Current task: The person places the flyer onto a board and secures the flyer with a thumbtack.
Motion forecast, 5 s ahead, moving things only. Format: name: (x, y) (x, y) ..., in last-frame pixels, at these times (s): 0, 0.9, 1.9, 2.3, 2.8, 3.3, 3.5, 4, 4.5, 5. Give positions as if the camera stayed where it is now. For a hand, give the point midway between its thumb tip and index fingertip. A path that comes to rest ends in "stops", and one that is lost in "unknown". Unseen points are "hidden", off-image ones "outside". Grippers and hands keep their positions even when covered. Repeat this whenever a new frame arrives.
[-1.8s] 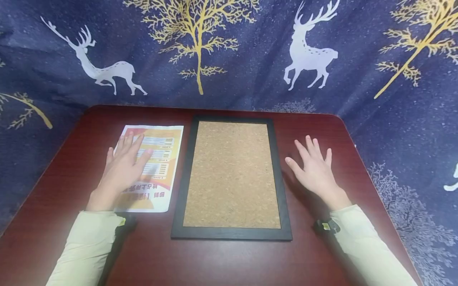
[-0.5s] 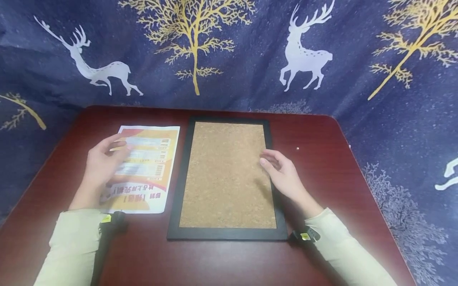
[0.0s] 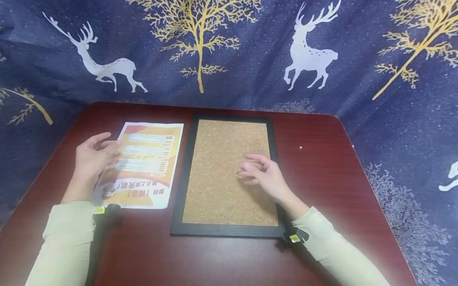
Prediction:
right hand: (244, 161) (216, 168) (192, 179) (186, 181) (178, 183) (174, 184) (172, 184) stops

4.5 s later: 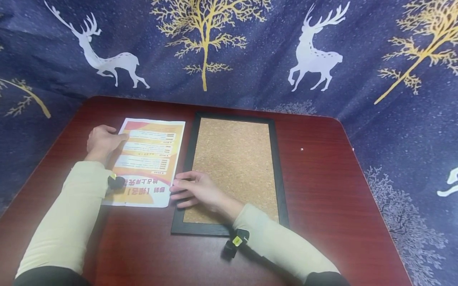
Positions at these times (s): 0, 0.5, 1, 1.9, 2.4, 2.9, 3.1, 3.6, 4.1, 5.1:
colorful printed flyer: (145, 159) (146, 159) (145, 159) (146, 159) (145, 160) (143, 159) (143, 159) (140, 160) (138, 159) (139, 150)
left hand: (117, 133) (120, 135) (120, 135) (119, 134) (116, 133) (110, 133) (109, 133) (105, 134) (105, 132) (109, 123)
right hand: (172, 182) (172, 183) (172, 183) (171, 183) (172, 183) (174, 181) (174, 181) (175, 182) (176, 181) (179, 170)

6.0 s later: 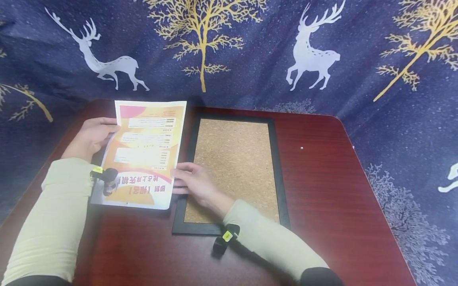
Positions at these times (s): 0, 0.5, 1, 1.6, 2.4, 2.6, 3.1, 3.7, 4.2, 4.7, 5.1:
colorful printed flyer: (142, 153) (145, 154) (149, 155) (156, 155) (168, 156) (172, 157) (178, 158) (185, 159) (188, 160) (191, 160) (194, 160)
left hand: (118, 125) (118, 125) (121, 127) (127, 127) (138, 129) (141, 130) (148, 131) (154, 132) (157, 133) (159, 133) (162, 133)
right hand: (168, 171) (168, 173) (175, 174) (184, 175) (198, 173) (202, 173) (209, 174) (215, 176) (219, 177) (222, 178) (226, 178)

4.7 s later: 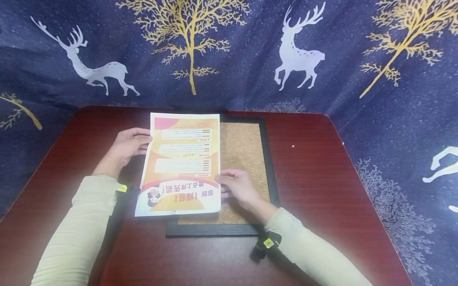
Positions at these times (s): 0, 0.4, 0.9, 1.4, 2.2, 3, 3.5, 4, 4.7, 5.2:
colorful printed flyer: (182, 162) (186, 162) (191, 161) (198, 161) (209, 162) (219, 162) (224, 162) stops
left hand: (150, 136) (152, 136) (158, 135) (165, 135) (177, 136) (187, 137) (192, 137) stops
right hand: (213, 178) (217, 178) (223, 178) (229, 177) (239, 178) (249, 178) (255, 177) (259, 178) stops

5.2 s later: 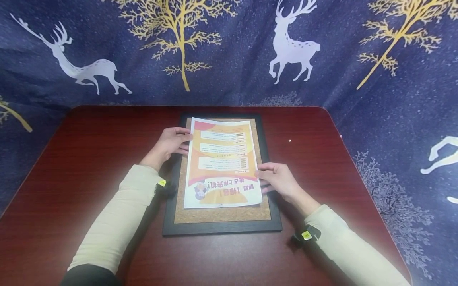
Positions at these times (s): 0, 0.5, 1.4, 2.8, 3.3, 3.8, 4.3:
left hand: (190, 134) (188, 135) (189, 145) (201, 169) stops
right hand: (254, 172) (257, 171) (286, 150) (289, 140) stops

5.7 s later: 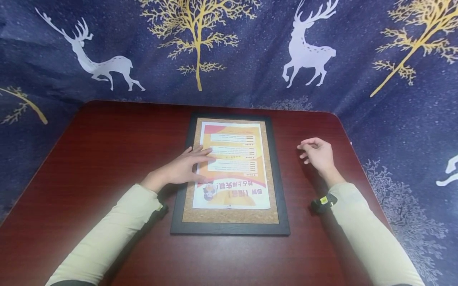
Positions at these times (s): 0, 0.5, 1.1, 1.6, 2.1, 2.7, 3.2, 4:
small metal thumbtack: (298, 146) (290, 147) (275, 146) (269, 145) (267, 144) (260, 142) (253, 139) (246, 134)
right hand: (302, 144) (293, 144) (277, 144) (270, 144) (267, 143) (260, 140) (254, 138) (246, 132)

